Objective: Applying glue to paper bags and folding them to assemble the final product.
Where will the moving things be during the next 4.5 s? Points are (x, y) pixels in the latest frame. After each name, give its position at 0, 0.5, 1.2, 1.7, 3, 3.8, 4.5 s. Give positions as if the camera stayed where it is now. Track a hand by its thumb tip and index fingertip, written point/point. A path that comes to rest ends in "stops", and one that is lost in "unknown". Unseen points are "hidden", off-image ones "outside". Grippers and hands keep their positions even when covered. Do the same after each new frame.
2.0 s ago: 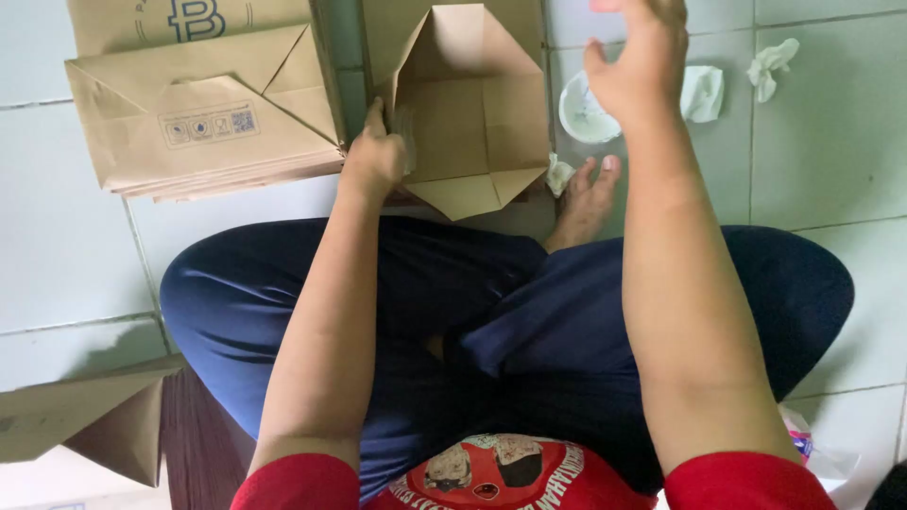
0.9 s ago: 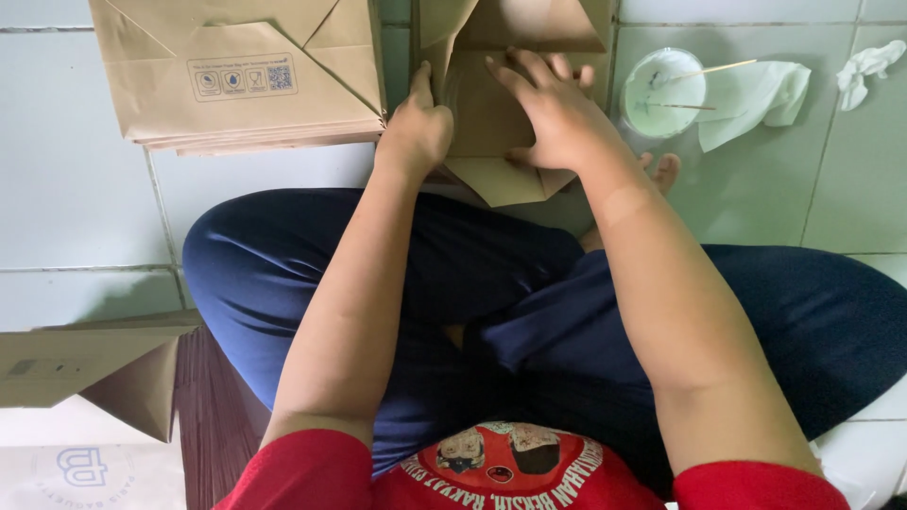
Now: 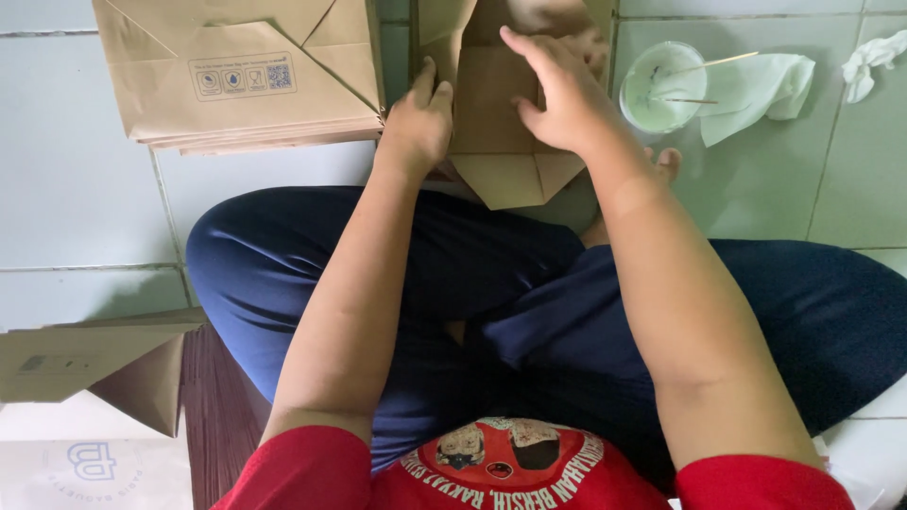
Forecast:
brown paper bag with open bottom flaps: (510, 78) (510, 81) (509, 74) (508, 76) (512, 73) (518, 35) (527, 39)
left hand: (441, 84)/(428, 60) (467, 114)/(432, 55) (451, 189)/(438, 143) (458, 190)/(439, 139) (458, 183)/(444, 137) (474, 120)/(459, 57) (477, 111)/(457, 56)
right hand: (516, 100)/(507, 31) (514, 90)/(482, 59) (472, 141)/(430, 140) (433, 125)/(413, 113) (476, 164)/(439, 121) (777, 58)/(764, 79) (762, 87)/(719, 88)

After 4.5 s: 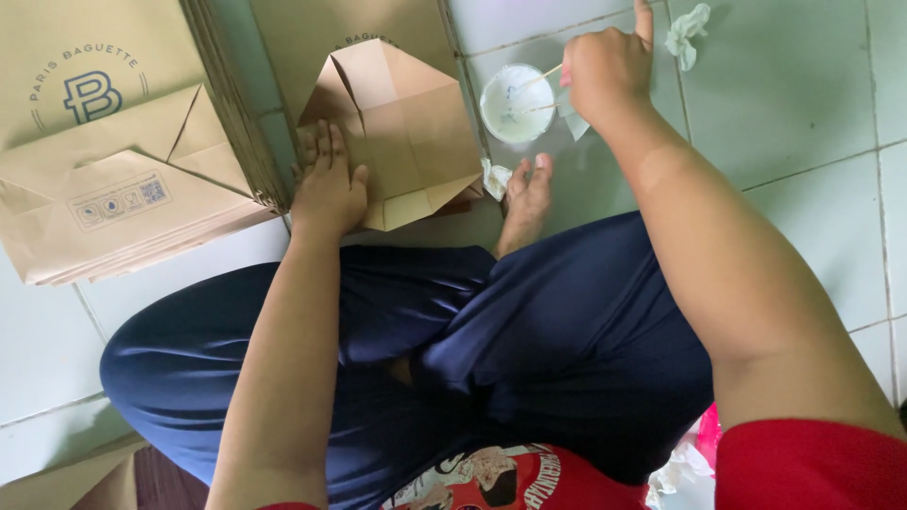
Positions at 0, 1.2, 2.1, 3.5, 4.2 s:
brown paper bag with open bottom flaps: (385, 96) (383, 102) (382, 106) (383, 115) (383, 123)
long cotton swab glue applicator: (547, 75) (549, 73) (554, 68) (413, 117) (383, 117)
right hand: (599, 81)/(565, 92) (590, 57)/(584, 58) (593, 50)/(570, 63) (427, 89)/(440, 117) (380, 95)/(399, 114)

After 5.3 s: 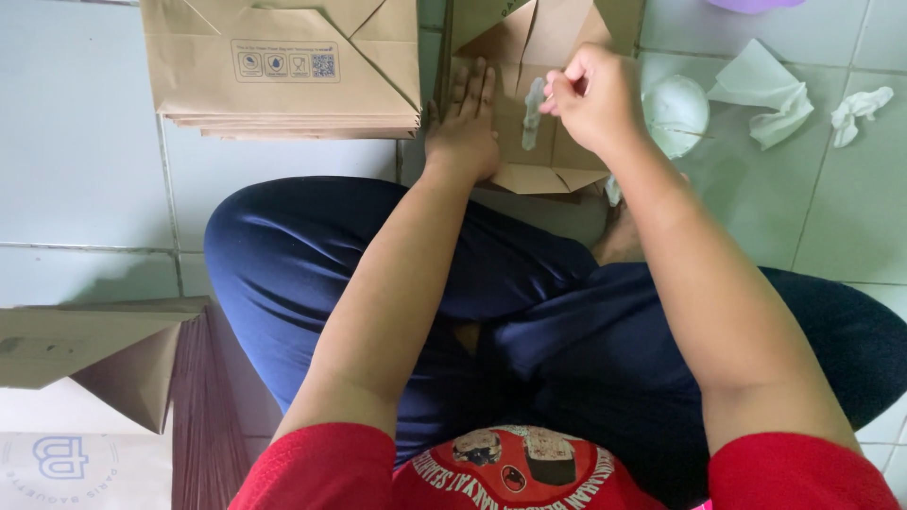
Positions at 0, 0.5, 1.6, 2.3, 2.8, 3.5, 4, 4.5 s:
brown paper bag with open bottom flaps: (539, 74) (540, 74) (540, 68) (546, 35) (546, 34) (536, 31) (538, 43) (543, 42)
long cotton swab glue applicator: (550, 93) (547, 104) (553, 114) (735, 105) (731, 118) (725, 137) stops
right hand: (554, 75)/(570, 100) (543, 104)/(564, 120) (560, 94)/(572, 122) (752, 79)/(763, 96) (706, 61)/(748, 47) (548, 136)/(598, 103) (572, 129)/(576, 136) (627, 119)/(617, 128)

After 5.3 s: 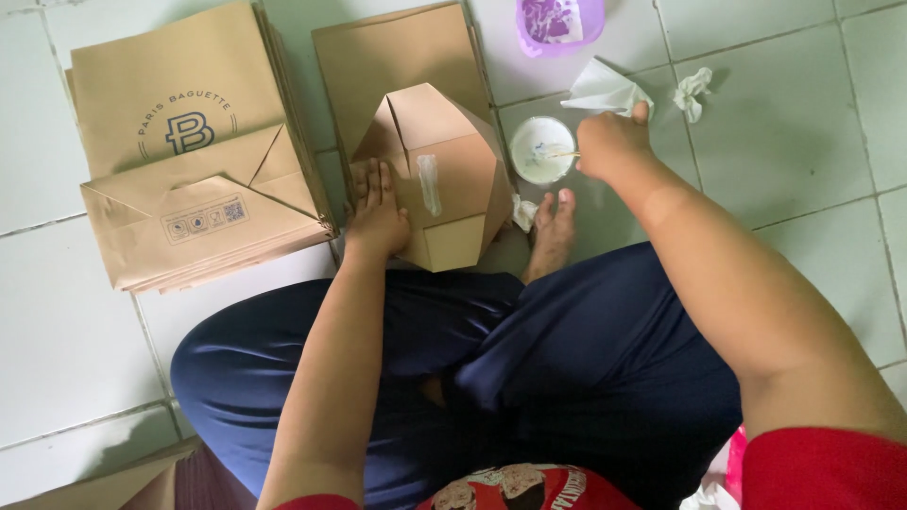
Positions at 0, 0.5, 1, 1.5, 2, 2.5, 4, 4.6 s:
long cotton swab glue applicator: (564, 154) (555, 165) (555, 170) (560, 165) (465, 164) (464, 157) (471, 160) (464, 166)
right hand: (581, 162)/(593, 154) (573, 168)/(567, 183) (572, 180)/(570, 188) (596, 166)/(589, 174) (511, 154)/(508, 180) (487, 152)/(489, 157) (487, 160)/(499, 166) (481, 170)/(494, 174)

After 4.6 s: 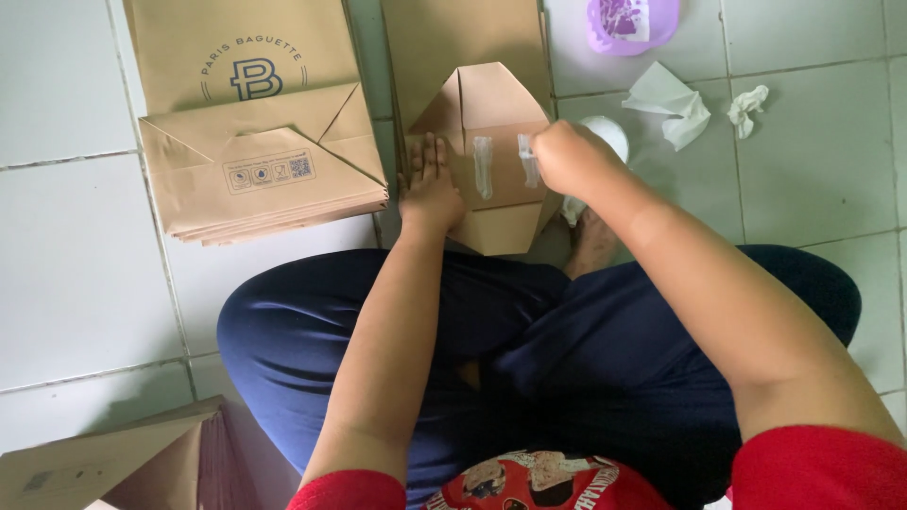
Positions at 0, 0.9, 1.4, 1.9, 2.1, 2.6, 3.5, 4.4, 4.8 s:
long cotton swab glue applicator: (531, 153) (552, 138) (633, 140) (625, 153) (622, 158) (615, 169) (615, 169) (610, 165) (604, 174)
left hand: (452, 188)/(436, 141) (453, 188)/(437, 139) (451, 190)/(434, 140) (453, 195)/(433, 144) (454, 195)/(433, 144) (451, 167)/(445, 116) (465, 173)/(448, 130) (467, 177)/(448, 133) (467, 183)/(443, 142)
right hand: (544, 159)/(555, 165) (585, 130)/(571, 133) (662, 137)/(641, 147) (602, 131)/(599, 139) (573, 141)/(557, 128) (522, 140)/(506, 114) (485, 163)/(504, 119) (622, 169)/(632, 188) (619, 182)/(608, 194)

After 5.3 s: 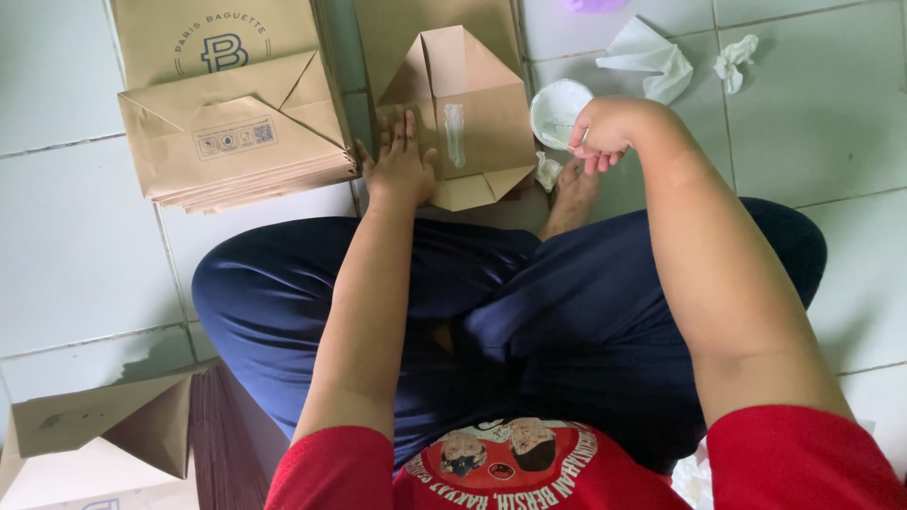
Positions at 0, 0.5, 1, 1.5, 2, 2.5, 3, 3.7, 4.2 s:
long cotton swab glue applicator: (575, 137) (569, 127) (446, 72) (405, 104) (423, 72) (406, 102) (425, 65) (421, 77) (422, 64)
left hand: (430, 149)/(406, 111) (430, 147)/(405, 112) (433, 148)/(398, 116) (424, 147)/(395, 123) stops
right hand: (577, 154)/(573, 151) (602, 146)/(581, 153) (474, 89)/(466, 98) (426, 117)/(422, 110) (444, 92)/(436, 86) (427, 113)/(420, 109) (446, 86)/(440, 82) (441, 94)/(434, 92) (449, 71)/(437, 75)

